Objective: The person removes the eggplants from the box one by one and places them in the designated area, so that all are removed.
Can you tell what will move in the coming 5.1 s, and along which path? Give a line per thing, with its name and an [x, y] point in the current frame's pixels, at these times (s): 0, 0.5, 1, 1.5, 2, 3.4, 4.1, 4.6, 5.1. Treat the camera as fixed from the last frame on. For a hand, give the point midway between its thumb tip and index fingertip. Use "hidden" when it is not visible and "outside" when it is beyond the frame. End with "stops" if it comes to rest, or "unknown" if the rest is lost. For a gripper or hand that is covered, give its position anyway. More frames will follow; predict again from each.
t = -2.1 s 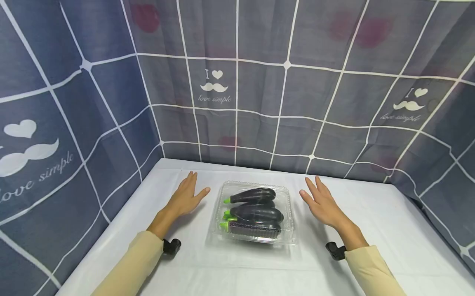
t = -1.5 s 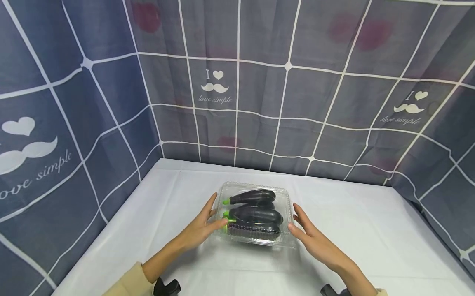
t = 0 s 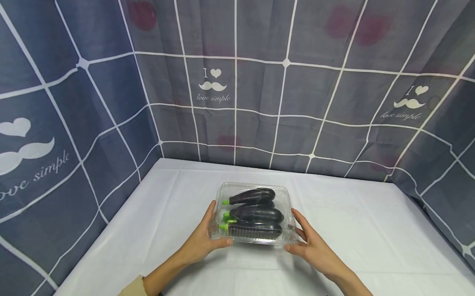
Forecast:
clear plastic clamshell box: [254, 215] [254, 214] [254, 213] [254, 211] [254, 210] [254, 209] [255, 203] stops
left hand: [220, 220] [220, 221] [218, 218] [216, 218] [215, 216] [211, 215] [217, 218] [221, 221] [220, 217]

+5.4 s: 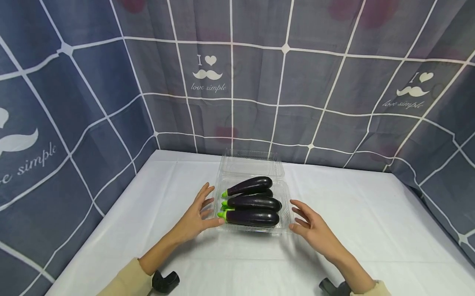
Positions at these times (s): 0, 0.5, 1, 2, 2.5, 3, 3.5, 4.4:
right hand: [289, 214] [289, 191] [274, 176] [255, 176] [254, 178] [252, 180] [253, 184] [255, 186]

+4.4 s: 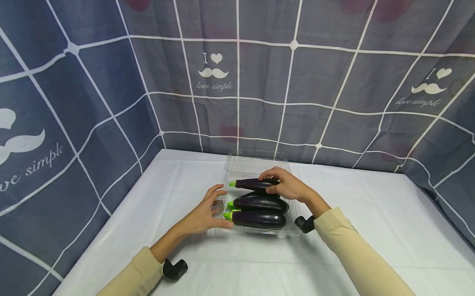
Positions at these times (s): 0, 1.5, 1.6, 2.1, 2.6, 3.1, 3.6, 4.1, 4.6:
dark purple eggplant: [257, 184] [265, 184] [266, 183] [274, 183] [284, 183] [291, 185] [299, 191] [309, 196] [313, 203]
right hand: [262, 187] [268, 192] [269, 191] [274, 189] [281, 186] [288, 185] [296, 190] [307, 196] [311, 201]

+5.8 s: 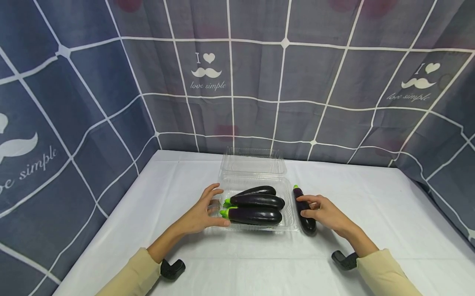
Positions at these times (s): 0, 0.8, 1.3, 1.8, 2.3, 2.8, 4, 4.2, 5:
right hand: [299, 208] [301, 205] [304, 206] [306, 200] [297, 194] [281, 195] [252, 196] [251, 197] [250, 200]

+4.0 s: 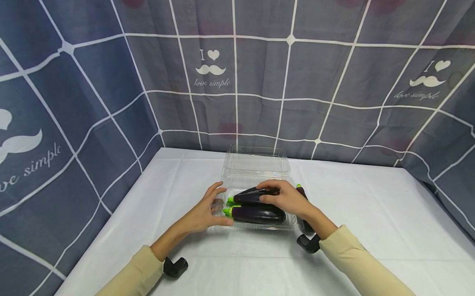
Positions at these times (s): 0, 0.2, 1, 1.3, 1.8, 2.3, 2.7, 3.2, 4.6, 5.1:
dark purple eggplant: [259, 198] [259, 198] [258, 200] [259, 198] [260, 193] [264, 189] [268, 188] [276, 189] [287, 193] [292, 192]
right hand: [256, 195] [255, 196] [254, 199] [254, 198] [257, 193] [261, 190] [264, 187] [269, 188] [284, 192] [290, 192]

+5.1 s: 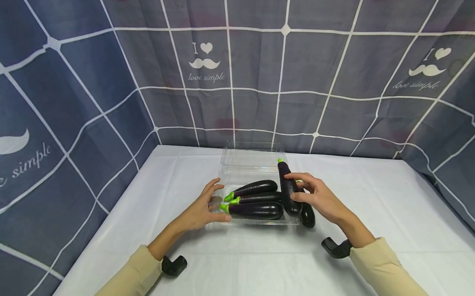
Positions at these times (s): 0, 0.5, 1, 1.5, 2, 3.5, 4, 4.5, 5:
dark purple eggplant: [289, 188] [300, 191] [310, 194] [317, 197] [319, 200] [316, 204] stops
right hand: [287, 188] [297, 189] [307, 191] [315, 196] [318, 198] [312, 201] [313, 200] [314, 200] [318, 196]

